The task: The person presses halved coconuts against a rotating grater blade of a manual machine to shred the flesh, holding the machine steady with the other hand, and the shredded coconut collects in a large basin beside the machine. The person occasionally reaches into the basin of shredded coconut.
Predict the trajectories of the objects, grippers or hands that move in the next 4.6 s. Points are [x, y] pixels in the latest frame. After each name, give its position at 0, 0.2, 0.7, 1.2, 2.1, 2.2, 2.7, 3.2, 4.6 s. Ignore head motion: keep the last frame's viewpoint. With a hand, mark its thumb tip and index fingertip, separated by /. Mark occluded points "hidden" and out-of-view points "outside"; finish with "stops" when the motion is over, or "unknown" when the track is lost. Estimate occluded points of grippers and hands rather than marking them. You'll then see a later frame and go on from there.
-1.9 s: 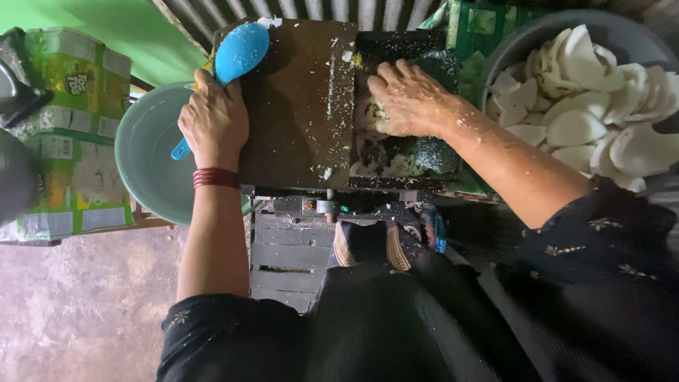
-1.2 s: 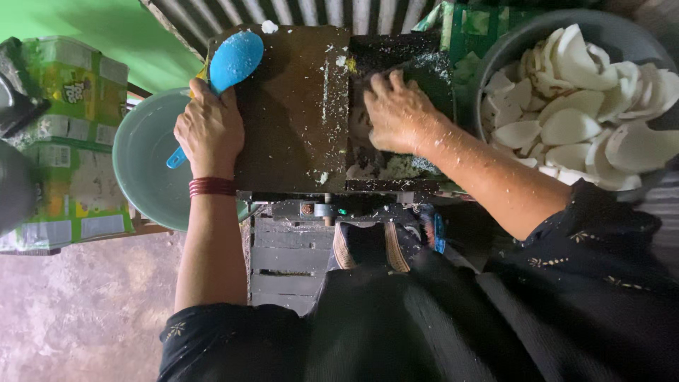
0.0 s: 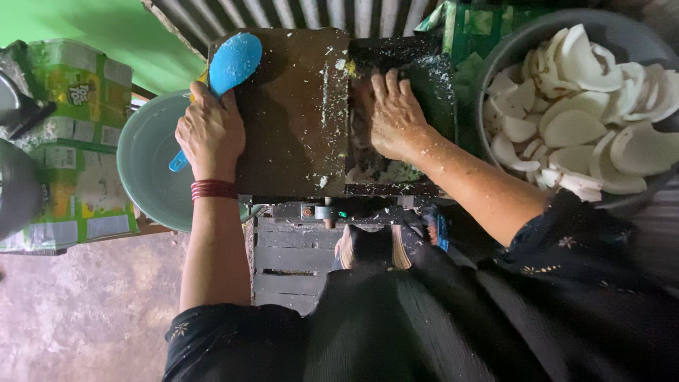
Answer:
small coconut piece: hidden hidden hidden [376, 117] hidden hidden hidden [379, 97] hidden
right hand: [373, 126]/[375, 90] [388, 135]/[381, 91] [386, 138]/[374, 98] [398, 147]/[386, 98] [373, 134]/[366, 95] [380, 137]/[369, 97] [395, 141]/[395, 118] [384, 109]/[386, 77] [386, 138]/[387, 124]

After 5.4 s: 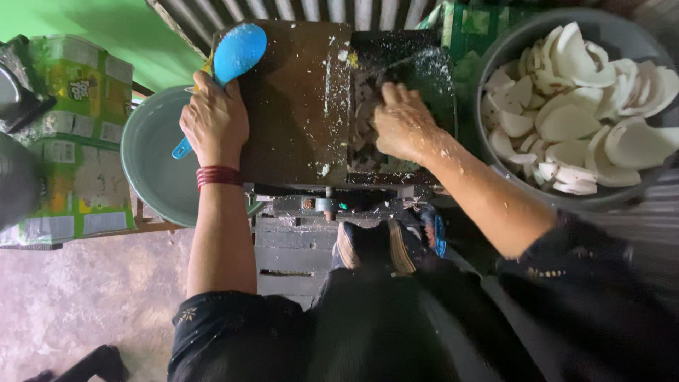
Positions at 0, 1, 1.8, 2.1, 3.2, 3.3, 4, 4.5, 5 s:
large white coconut piece: hidden hidden hidden hidden hidden hidden hidden [571, 125] [525, 91]
right hand: [389, 135]/[387, 119] [393, 145]/[396, 141] [388, 134]/[389, 132] [393, 132]/[395, 125] [396, 122]/[398, 123] [395, 123]/[396, 124] [380, 135]/[383, 137] [478, 99]/[470, 89] [526, 106]/[519, 78]

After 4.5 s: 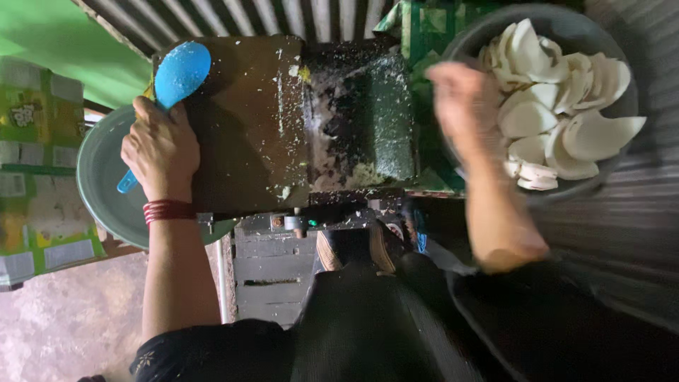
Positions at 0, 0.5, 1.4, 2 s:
blue plastic spoon: [173, 87] [173, 83] [182, 79] [182, 65]
large white coconut piece: [527, 117] [480, 87] [332, 102] [336, 96]
left hand: [177, 104]/[152, 112] [177, 96]/[153, 108] [185, 92]/[161, 102] [182, 80]/[157, 85]
right hand: [438, 96]/[430, 86] [483, 101]/[474, 74] [355, 113]/[354, 113] [367, 106]/[368, 101]

